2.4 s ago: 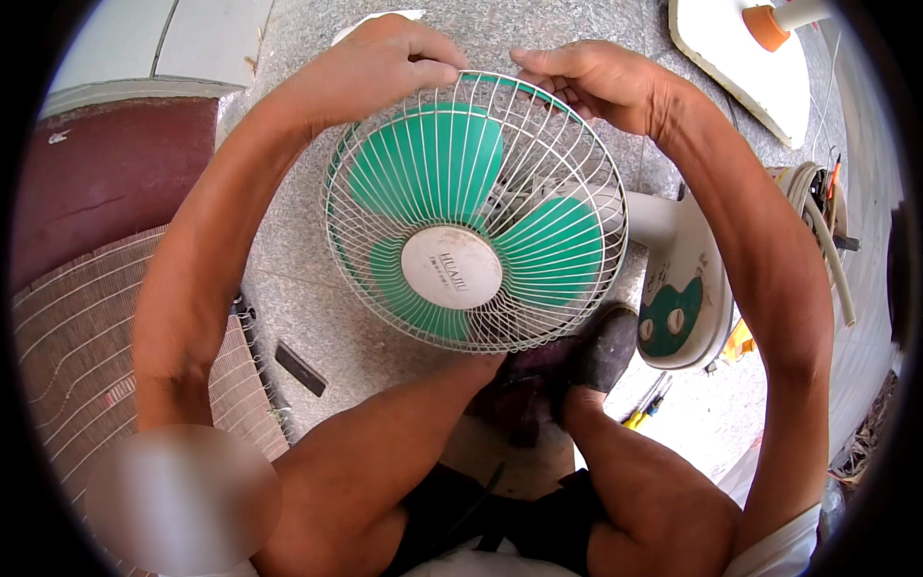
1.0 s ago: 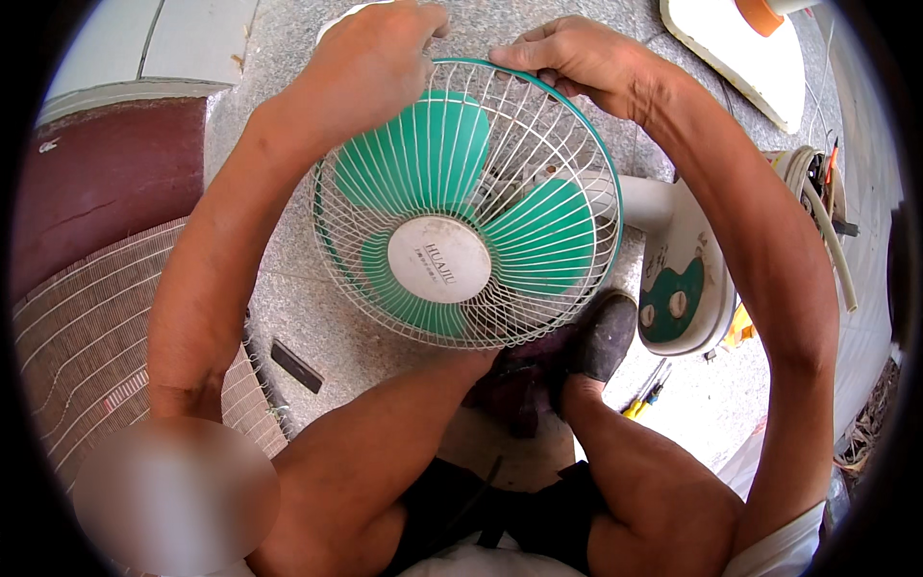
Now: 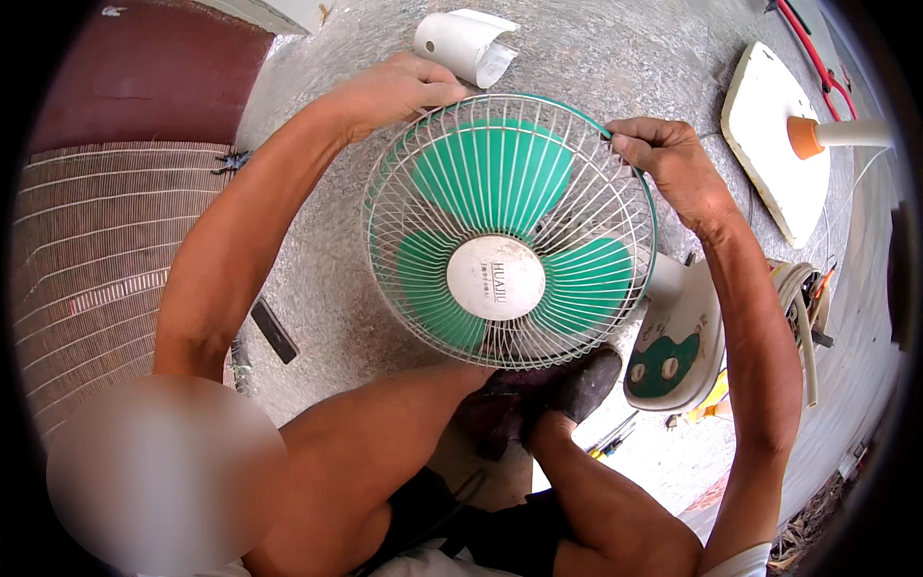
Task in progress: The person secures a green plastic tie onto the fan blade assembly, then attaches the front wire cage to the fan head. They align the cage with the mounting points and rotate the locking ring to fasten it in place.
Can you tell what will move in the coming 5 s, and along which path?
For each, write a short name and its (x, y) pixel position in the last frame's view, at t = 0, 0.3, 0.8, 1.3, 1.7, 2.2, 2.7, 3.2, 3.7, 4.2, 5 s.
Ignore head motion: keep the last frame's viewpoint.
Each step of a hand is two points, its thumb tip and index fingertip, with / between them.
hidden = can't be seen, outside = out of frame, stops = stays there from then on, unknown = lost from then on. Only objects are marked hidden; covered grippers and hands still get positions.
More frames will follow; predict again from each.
left hand: (461, 96)/(462, 103) (436, 105)/(444, 102) (413, 134)/(425, 122) (421, 134)/(424, 130) (415, 124)/(423, 115) (425, 123)/(431, 123) (433, 127)/(434, 128) (424, 121)/(420, 127) (403, 133)/(404, 146) (398, 136)/(404, 147) (460, 135)/(459, 109)
right hand: (614, 143)/(604, 134) (617, 145)/(607, 137) (614, 140)/(602, 135) (614, 139)/(602, 135) (616, 140)/(611, 135) (615, 139)/(608, 134) (615, 139)/(607, 135) (626, 149)/(622, 148) (635, 177)/(630, 165) (641, 191)/(637, 180) (643, 180)/(635, 173)

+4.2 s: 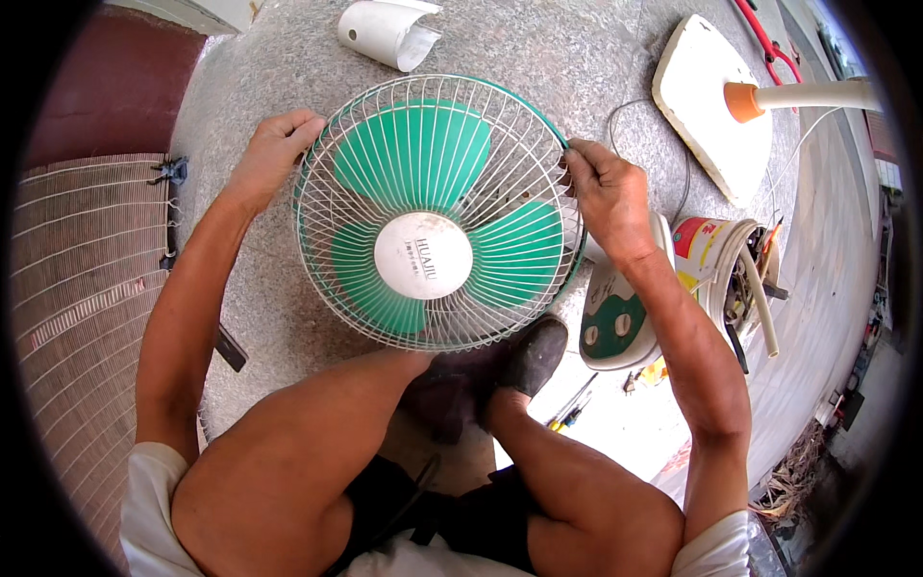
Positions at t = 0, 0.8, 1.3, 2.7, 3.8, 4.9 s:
white wire front fan cage: (431, 226) (434, 229) (435, 230) (445, 230) (460, 232) (436, 229)
table fan with green blades: (480, 224) (480, 223) (482, 224) (500, 223) (518, 232) (476, 232)
left hand: (324, 124)/(331, 135) (382, 115)/(382, 91) (391, 120)/(389, 89) (457, 129)/(474, 81) (474, 122)/(496, 57) (370, 193)/(346, 110)
right hand: (571, 158)/(567, 148) (572, 147)/(564, 141) (572, 148)/(561, 148) (576, 169)/(567, 151) (563, 230)/(571, 211) (539, 278)/(595, 198)

